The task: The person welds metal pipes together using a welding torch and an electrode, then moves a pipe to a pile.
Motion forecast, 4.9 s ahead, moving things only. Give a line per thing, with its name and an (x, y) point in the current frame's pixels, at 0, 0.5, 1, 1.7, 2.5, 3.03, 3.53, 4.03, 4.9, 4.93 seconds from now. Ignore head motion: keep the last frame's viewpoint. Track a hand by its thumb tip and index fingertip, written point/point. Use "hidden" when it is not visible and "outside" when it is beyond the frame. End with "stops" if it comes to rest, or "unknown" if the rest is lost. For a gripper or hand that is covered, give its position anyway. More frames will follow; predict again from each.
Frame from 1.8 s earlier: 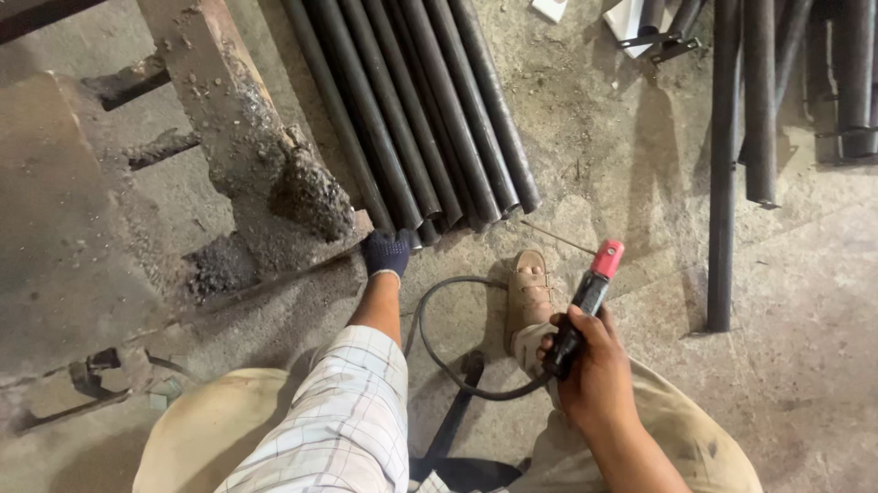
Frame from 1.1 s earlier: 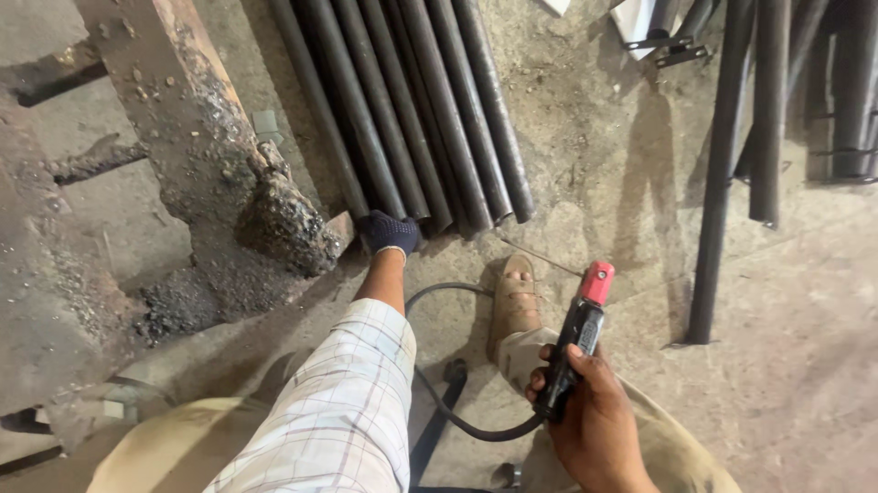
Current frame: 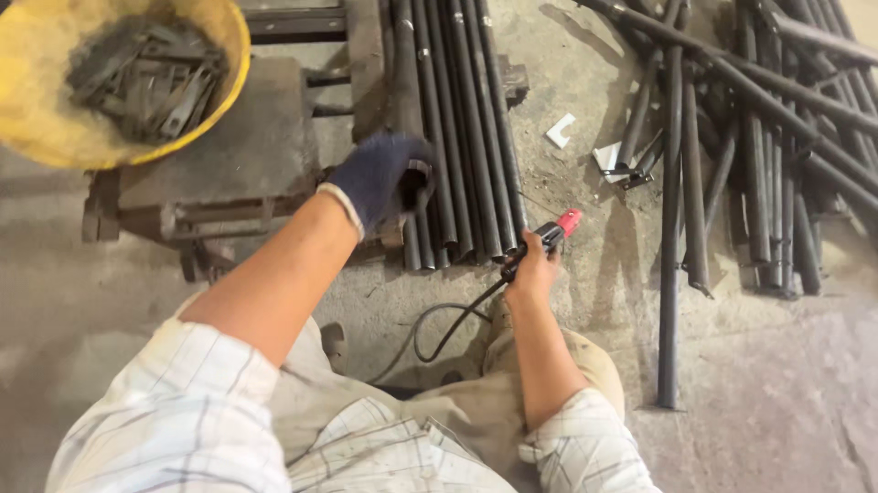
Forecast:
red and black electrode holder: (543, 241) (532, 215) (530, 216) (519, 204) (498, 191) (494, 188) (500, 189) (521, 212) (519, 205) (520, 205)
dark steel pipe: (406, 82) (391, 88) (330, 60) (351, 118) (362, 182) (356, 182) (351, 206) stops
left hand: (432, 149)/(428, 147) (414, 245)/(377, 190) (389, 206)/(339, 153) (355, 181)/(343, 154) (362, 181)/(354, 157) (358, 181)/(355, 160) (324, 178)/(304, 164) unknown
right hand: (529, 231)/(538, 235) (511, 211)/(523, 206) (512, 210)/(522, 210) (500, 200)/(509, 202) (479, 195)/(488, 188) (475, 190)/(485, 182) (482, 193)/(490, 190) (502, 213)/(511, 207) (503, 205)/(512, 201) (504, 205)/(512, 201)

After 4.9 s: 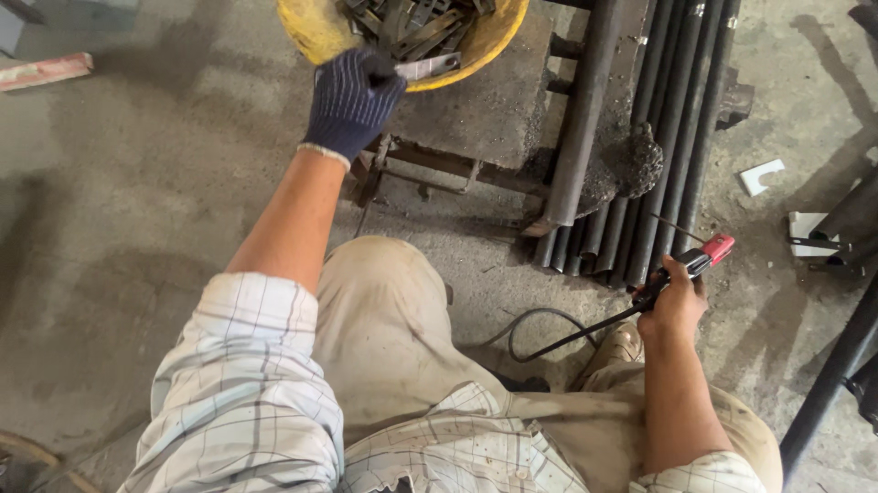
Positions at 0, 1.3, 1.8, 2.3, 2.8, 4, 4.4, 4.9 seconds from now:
red and black electrode holder: (685, 268) (622, 246) (606, 252) (585, 251) (575, 264) (567, 269) stops
flat slotted metal bracket: (423, 67) (545, 199) (551, 197) (556, 195) (562, 195) hidden hidden hidden
left hand: (395, 67)/(386, 65) (510, 192)/(508, 176) unknown
right hand: (668, 260)/(676, 261) (584, 269)/(631, 235) (570, 274)/(622, 237) (556, 282)/(604, 238) (561, 283)/(585, 245) (555, 291)/(576, 249) stops

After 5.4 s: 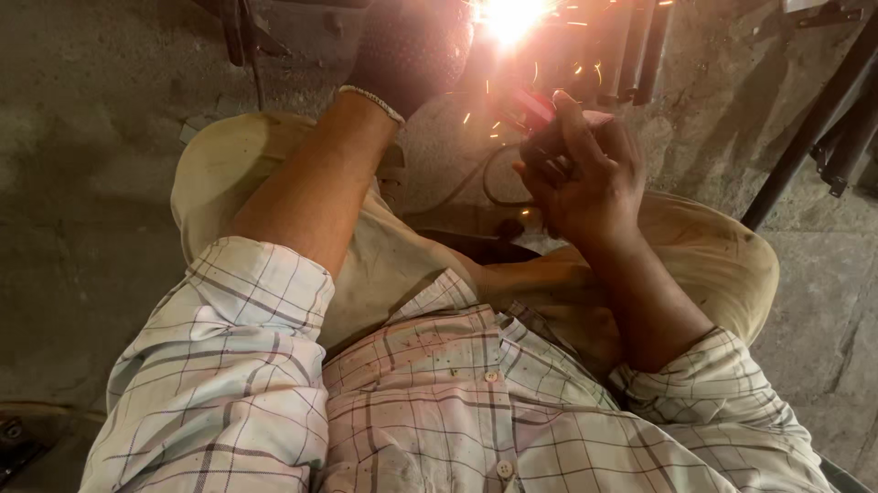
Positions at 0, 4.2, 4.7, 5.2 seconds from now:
red and black electrode holder: (549, 131) (662, 78) (682, 92) (673, 88)
right hand: (526, 159)/(556, 99) (628, 131)/(691, 48) (635, 140)/(665, 76) (630, 139)/(662, 91)

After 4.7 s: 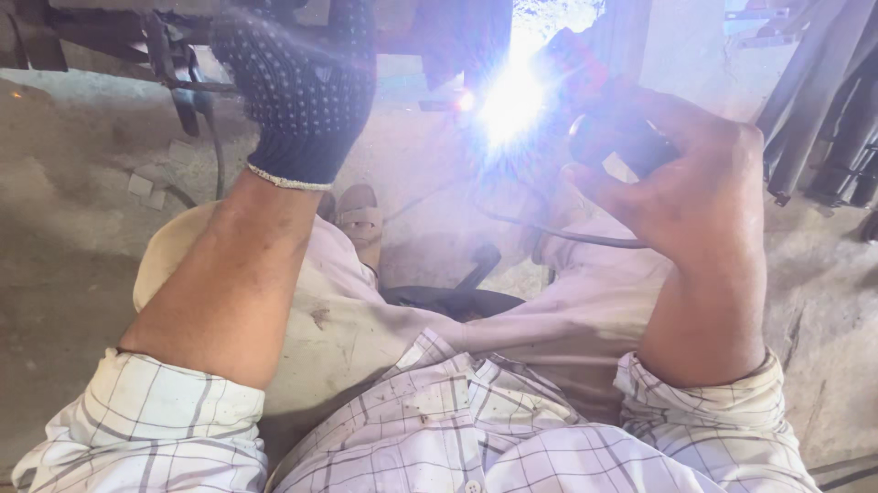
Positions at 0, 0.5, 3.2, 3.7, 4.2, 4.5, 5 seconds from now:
red and black electrode holder: (610, 116) (601, 114) (553, 181) (521, 183) (523, 183) (523, 184) (515, 180)
right hand: (574, 165)/(592, 102) (569, 164)/(591, 117) (526, 209)/(567, 161) (506, 217)/(539, 168) (507, 210)/(535, 160) (509, 206)/(523, 158) (502, 204)/(530, 159)

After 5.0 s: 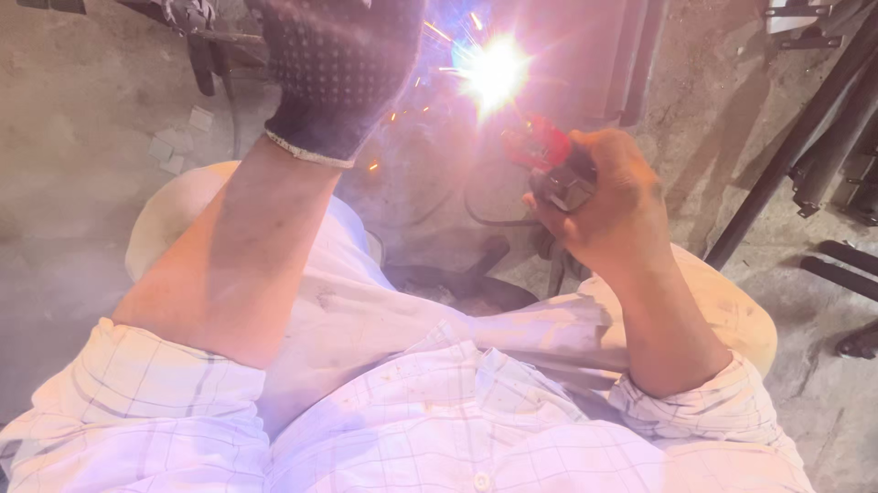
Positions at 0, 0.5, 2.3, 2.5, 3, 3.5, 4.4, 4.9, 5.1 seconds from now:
red and black electrode holder: (556, 164) (823, 111) (716, 227) (733, 232) (767, 178) (776, 157) (743, 124) (732, 83) (718, 89)
right hand: (538, 190)/(574, 143) outside/(843, 71) (736, 208)/(714, 209) (750, 219)/(726, 218) (784, 171)/(762, 173) (795, 155)/(770, 152) (756, 99)/(738, 105) (736, 54)/(721, 69) (719, 59)/(711, 74)

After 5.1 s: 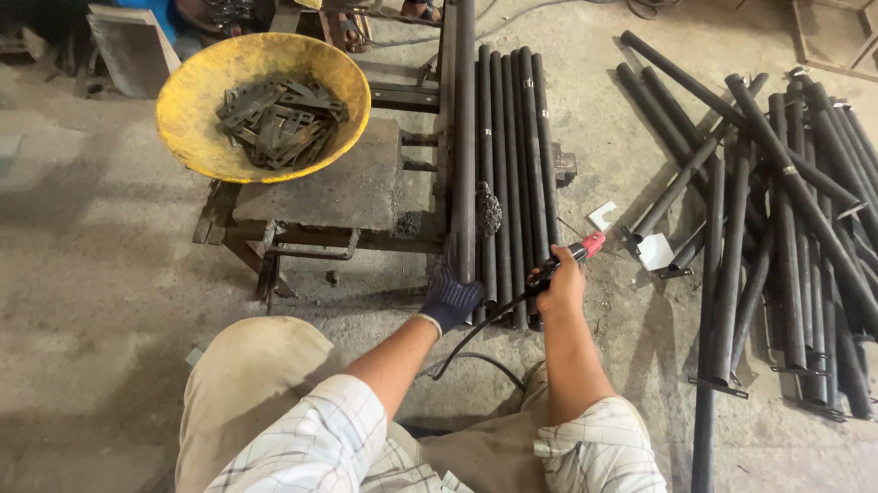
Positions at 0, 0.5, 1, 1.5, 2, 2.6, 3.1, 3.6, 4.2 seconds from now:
dark steel pipe: (465, 140) (446, 133) (443, 163) (447, 187) (440, 208) (440, 219) (444, 211) stops
left hand: (479, 286)/(449, 232) (471, 251)/(435, 207) (458, 249)/(426, 207) (448, 234)/(435, 209) (446, 231)/(427, 203) (435, 223)/(421, 206) (373, 198)/(371, 208) (299, 176)/(291, 175) (328, 178)/(310, 173)

